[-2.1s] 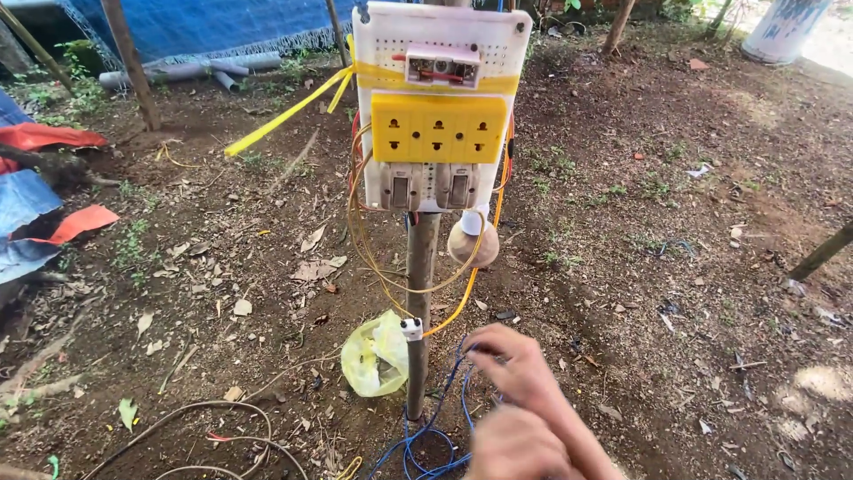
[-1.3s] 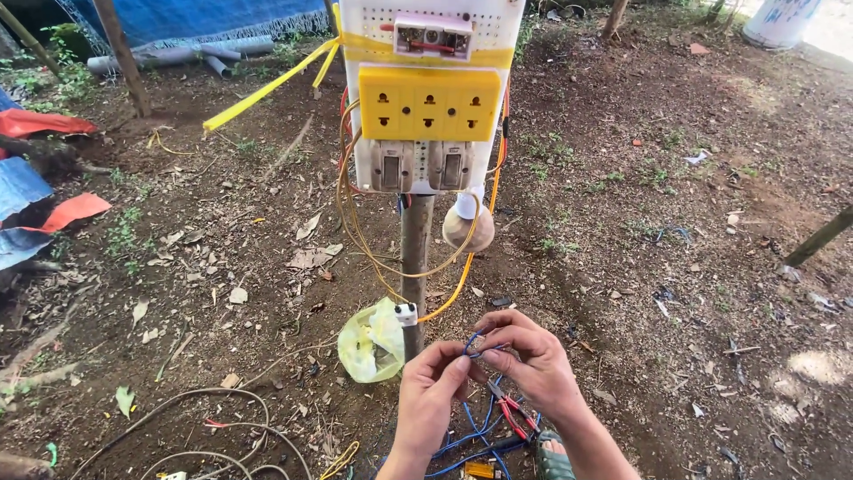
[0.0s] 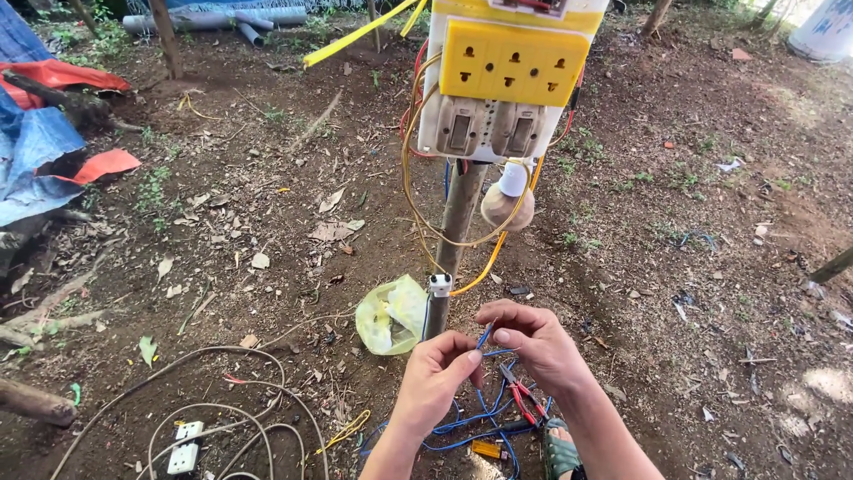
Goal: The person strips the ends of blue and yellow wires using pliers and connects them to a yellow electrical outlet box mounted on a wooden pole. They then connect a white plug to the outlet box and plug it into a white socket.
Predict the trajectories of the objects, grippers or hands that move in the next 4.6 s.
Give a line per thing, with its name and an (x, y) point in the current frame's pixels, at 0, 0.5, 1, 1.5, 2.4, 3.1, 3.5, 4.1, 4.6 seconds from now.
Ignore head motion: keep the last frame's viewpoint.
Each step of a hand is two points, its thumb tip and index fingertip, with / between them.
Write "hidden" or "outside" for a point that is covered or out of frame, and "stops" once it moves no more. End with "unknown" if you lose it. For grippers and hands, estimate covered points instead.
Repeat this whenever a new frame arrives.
long blue electrical wire: (488, 355) (477, 360) (481, 348) (514, 331) (506, 350) stops
left hand: (480, 353)/(480, 360) (471, 345)/(470, 353) (477, 345)/(479, 349) (494, 359)/(501, 360) (501, 370)/(504, 368) (505, 376)/(508, 372) (504, 386)/(499, 396) (501, 385)/(509, 387) (505, 371)/(508, 386)
right hand: (493, 337)/(482, 320) (504, 322)/(492, 311) (500, 338)/(497, 333) (563, 300)/(552, 285) (505, 329)/(518, 345) (500, 335)/(510, 348) (493, 345)/(488, 342) (507, 323)/(501, 325) (504, 334)/(512, 353)

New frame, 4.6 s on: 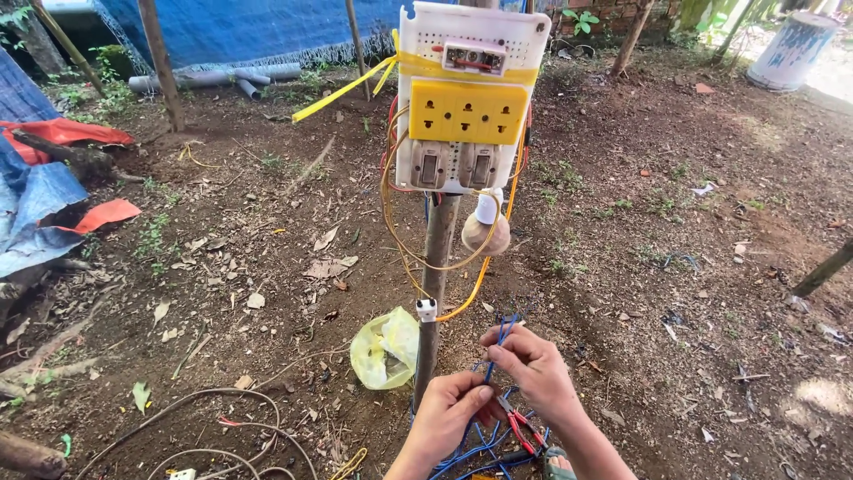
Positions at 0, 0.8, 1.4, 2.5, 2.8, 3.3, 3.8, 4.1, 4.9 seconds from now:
long blue electrical wire: (489, 372) (494, 371) (491, 375) (510, 390) (538, 412) (658, 375) (704, 365) (559, 243) (480, 334)
left hand: (492, 387)/(495, 402) (494, 396)/(503, 400) (489, 382)/(497, 395) (467, 429)/(473, 439) (458, 409)/(464, 411) (482, 398)/(483, 402) (390, 350)/(380, 330) (489, 347)/(493, 330) (458, 335)/(465, 329)
right hand: (489, 351)/(497, 369) (496, 342)/(485, 336) (492, 367)/(484, 365) (596, 329)/(586, 332) (746, 450)/(724, 444) unknown

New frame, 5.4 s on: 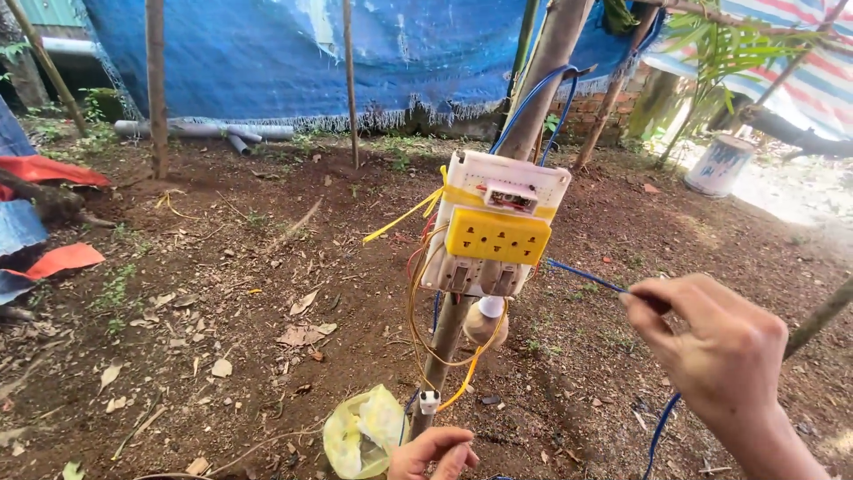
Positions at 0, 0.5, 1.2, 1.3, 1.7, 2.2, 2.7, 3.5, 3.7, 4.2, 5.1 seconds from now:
long blue electrical wire: (665, 416) (620, 405) (609, 409) (609, 407) (595, 406) (581, 402) (572, 403) (575, 410) (583, 414) (561, 408) (495, 372)
right hand: (629, 302)/(628, 296) (575, 284)/(584, 302) (565, 277)/(568, 301) (564, 276)/(566, 301) (542, 273)/(551, 300) (530, 276)/(541, 295) (521, 276)/(531, 295) (525, 271)/(527, 255) (527, 275)/(527, 258) (520, 269)/(520, 252) (543, 367)/(546, 335)

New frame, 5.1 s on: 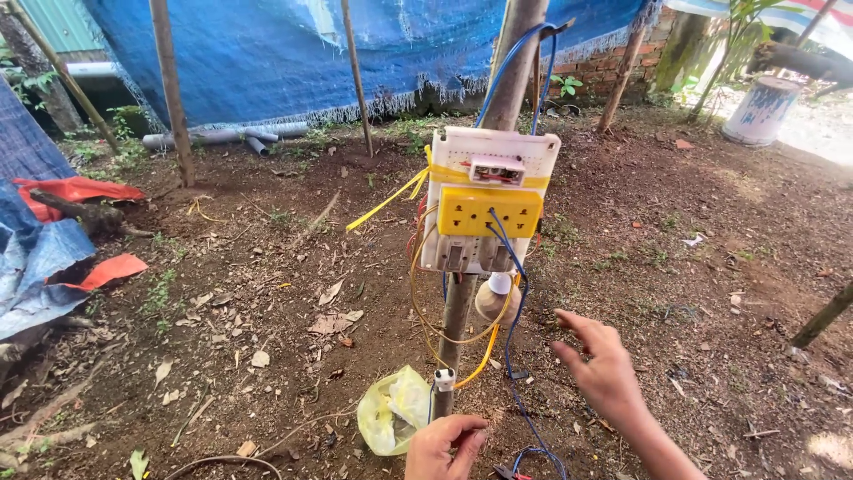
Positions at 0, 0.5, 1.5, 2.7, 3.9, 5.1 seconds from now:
long blue electrical wire: (509, 347) (515, 330) (502, 309) (534, 340) (548, 338) (550, 328)
left hand: (484, 436)/(485, 424) (484, 437)/(486, 426) (519, 419)/(499, 364) (562, 412)/(572, 388) (576, 414)/(586, 388) (577, 403)/(587, 374)
right hand: (557, 339)/(559, 307) (520, 302)/(517, 294) (502, 316)/(508, 340) (508, 251)/(503, 245) (508, 251)/(504, 245) (511, 233)/(505, 233)

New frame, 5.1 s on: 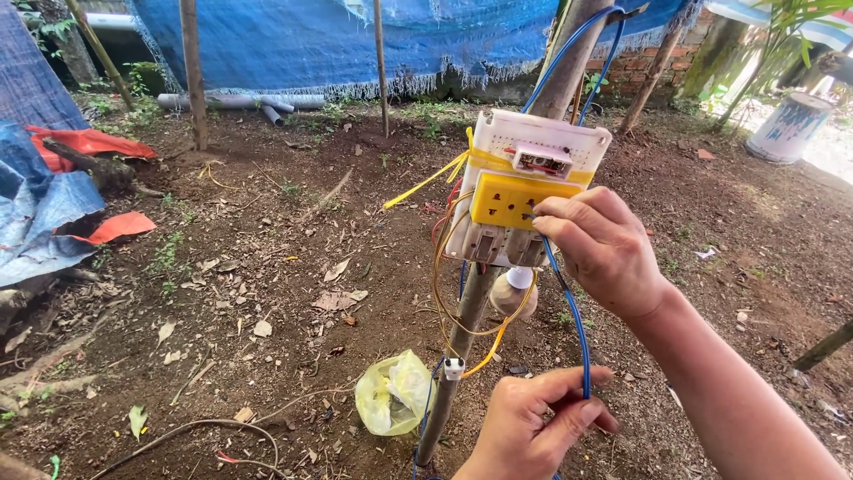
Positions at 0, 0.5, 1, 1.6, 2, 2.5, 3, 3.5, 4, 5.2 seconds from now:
long blue electrical wire: (578, 327) (575, 322) (582, 324) (559, 333) (536, 323) (532, 313) (496, 261) (420, 296) (452, 295) (410, 219)
left hand: (598, 405)/(611, 377) (592, 403)/(607, 375) (595, 405)/(609, 378) (572, 408)/(585, 378) (549, 396)/(561, 372) (535, 387)/(541, 359) (463, 298)/(467, 282) (477, 142)/(495, 140) (523, 152)/(544, 146) (483, 103)/(489, 93)
right hand: (547, 224)/(540, 224) (541, 225)/(541, 219) (542, 222)/(542, 221) (520, 228)/(529, 227) (536, 235)/(531, 217) (538, 231)/(531, 224) (540, 224)/(541, 213) (539, 219)/(547, 205) (582, 169)/(579, 166) (606, 169)/(596, 135)

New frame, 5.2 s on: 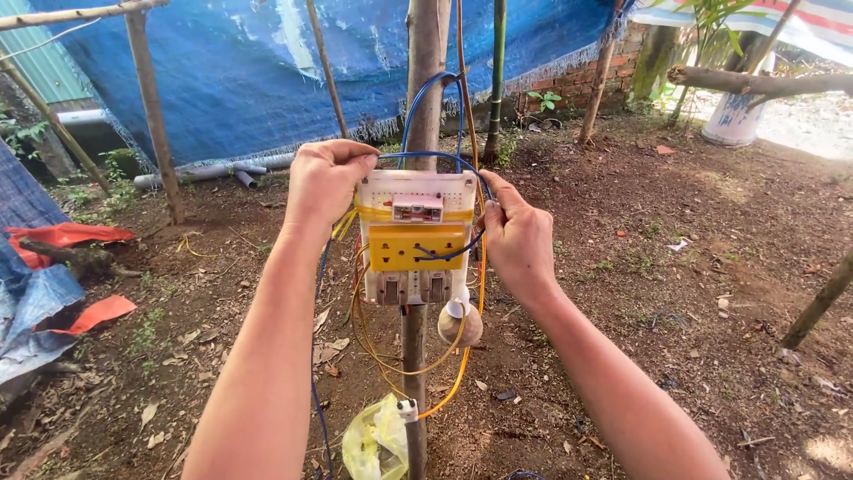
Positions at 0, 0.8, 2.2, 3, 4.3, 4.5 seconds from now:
long blue electrical wire: (320, 280) (338, 312) (467, 252) (374, 367) (316, 473) outside
left hand: (375, 162)/(379, 153) (361, 222)/(362, 216) (354, 246)/(366, 242) (384, 422)/(388, 411) outside outside
right hand: (492, 205)/(479, 176) (486, 206)/(472, 184) (480, 208)/(472, 189) (468, 379)/(462, 349) outside outside

